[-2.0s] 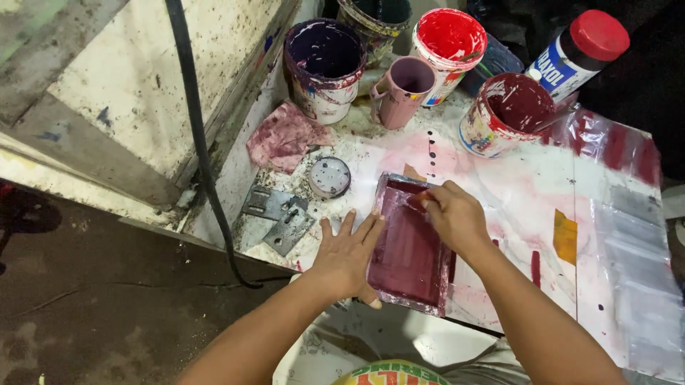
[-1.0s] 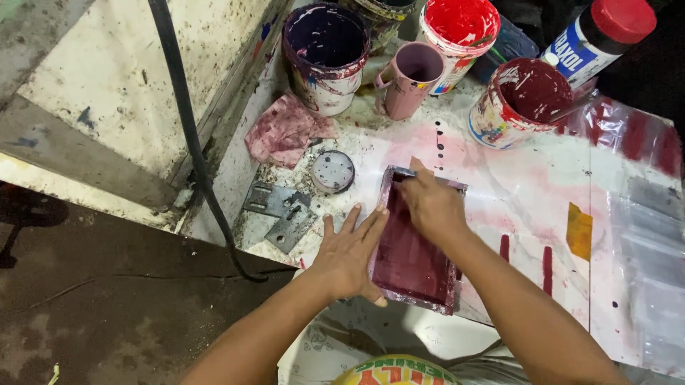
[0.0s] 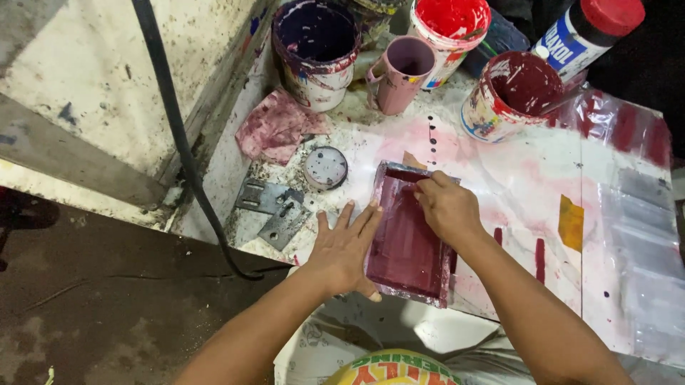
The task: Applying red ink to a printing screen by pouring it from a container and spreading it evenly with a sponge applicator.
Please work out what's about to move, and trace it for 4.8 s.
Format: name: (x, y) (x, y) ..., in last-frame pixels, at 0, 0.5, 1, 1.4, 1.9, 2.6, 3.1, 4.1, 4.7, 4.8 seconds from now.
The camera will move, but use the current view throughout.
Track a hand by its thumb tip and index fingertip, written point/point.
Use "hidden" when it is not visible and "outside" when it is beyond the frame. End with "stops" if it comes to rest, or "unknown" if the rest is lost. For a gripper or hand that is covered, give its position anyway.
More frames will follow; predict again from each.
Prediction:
small orange ink applicator: (418, 192) (415, 275) (407, 275) (429, 210) (428, 190) (428, 194) (428, 186) (414, 283) (422, 188) (421, 188)
right hand: (418, 193)/(419, 189) (414, 277)/(410, 277) (409, 283)/(416, 282) (433, 206)/(426, 206) (427, 197)/(428, 180) (425, 201)/(431, 192) (431, 190)/(430, 184) (415, 284)/(422, 296) (420, 189)/(423, 187) (420, 190)/(425, 190)

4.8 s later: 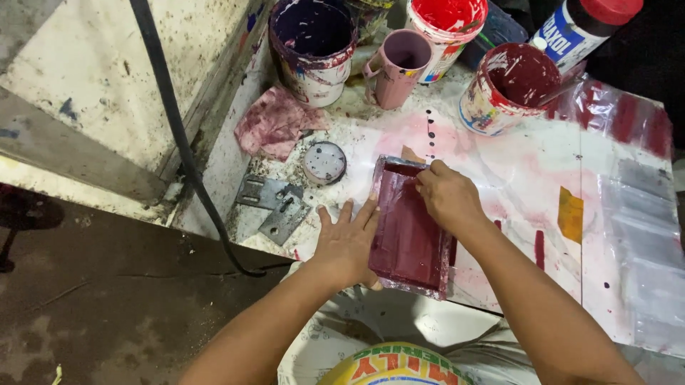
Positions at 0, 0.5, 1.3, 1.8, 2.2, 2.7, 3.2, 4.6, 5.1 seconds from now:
small orange ink applicator: (420, 182) (414, 275) (415, 244) (425, 213) (418, 195) (420, 255) (418, 199) (408, 277) (420, 183)
right hand: (419, 184)/(424, 184) (412, 278)/(423, 287) (411, 245)/(418, 247) (427, 212)/(424, 206) (425, 205)/(432, 207) (421, 250)/(426, 253) (417, 206)/(423, 208) (411, 278)/(411, 280) (419, 188)/(423, 186)

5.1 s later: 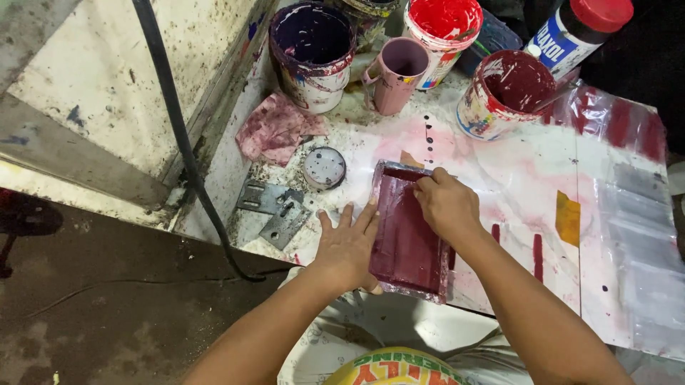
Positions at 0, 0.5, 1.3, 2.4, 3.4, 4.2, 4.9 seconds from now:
small orange ink applicator: (418, 188) (409, 282) (412, 189) (420, 188) (413, 279) (432, 192) (404, 180)
right hand: (418, 192)/(422, 191) (412, 286)/(415, 291) (412, 193)/(418, 195) (420, 189)/(423, 183) (425, 275)/(421, 287) (431, 198)/(436, 196) (402, 184)/(407, 184)

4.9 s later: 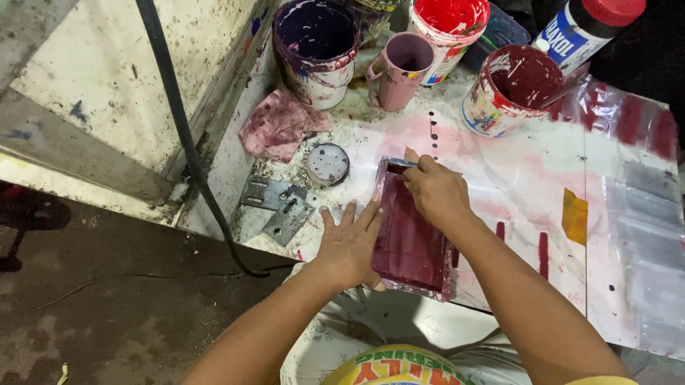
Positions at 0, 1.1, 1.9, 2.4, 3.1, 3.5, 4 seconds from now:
small orange ink applicator: (408, 178) (431, 189) (431, 192) (429, 182) (417, 242) (425, 267) (428, 198)
right hand: (406, 181)/(411, 182) (428, 195)/(432, 193) (425, 199)/(431, 190) (429, 190)/(432, 180) (416, 240)/(424, 248) (422, 260)/(425, 262) (424, 202)/(432, 195)

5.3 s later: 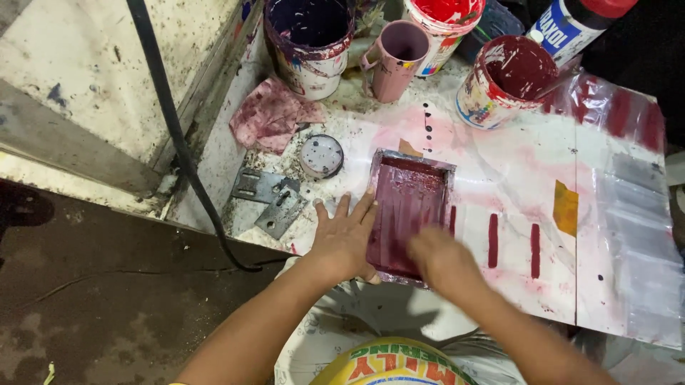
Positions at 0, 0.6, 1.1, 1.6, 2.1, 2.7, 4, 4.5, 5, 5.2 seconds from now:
small orange ink applicator: (411, 246) (422, 179) (406, 268) (421, 180) (407, 267) (415, 180) (419, 195) (419, 226) (417, 182) (411, 254)
right hand: (413, 246)/(421, 254) (421, 183)/(423, 179) (407, 267)/(412, 266) (423, 185)/(425, 182) (411, 259)/(416, 262) (415, 186)/(416, 182) (415, 198)/(421, 202) (418, 233)/(421, 227) (416, 187)/(418, 186) (412, 253)/(418, 257)

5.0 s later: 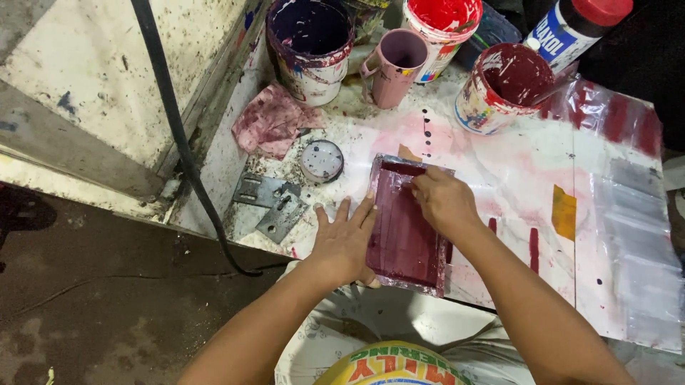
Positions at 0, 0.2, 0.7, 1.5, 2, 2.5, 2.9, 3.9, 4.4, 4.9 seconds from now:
small orange ink applicator: (415, 186) (410, 258) (421, 195) (406, 275) (419, 218) (424, 187) (420, 187) (397, 277) stops
right hand: (415, 191)/(416, 190) (411, 256)/(417, 261) (421, 198)/(419, 195) (406, 280)/(405, 277) (422, 221)/(424, 215) (420, 195)/(426, 190) (419, 190)/(425, 184) (398, 278)/(401, 282) (394, 281)/(397, 281) (391, 285)/(392, 274)

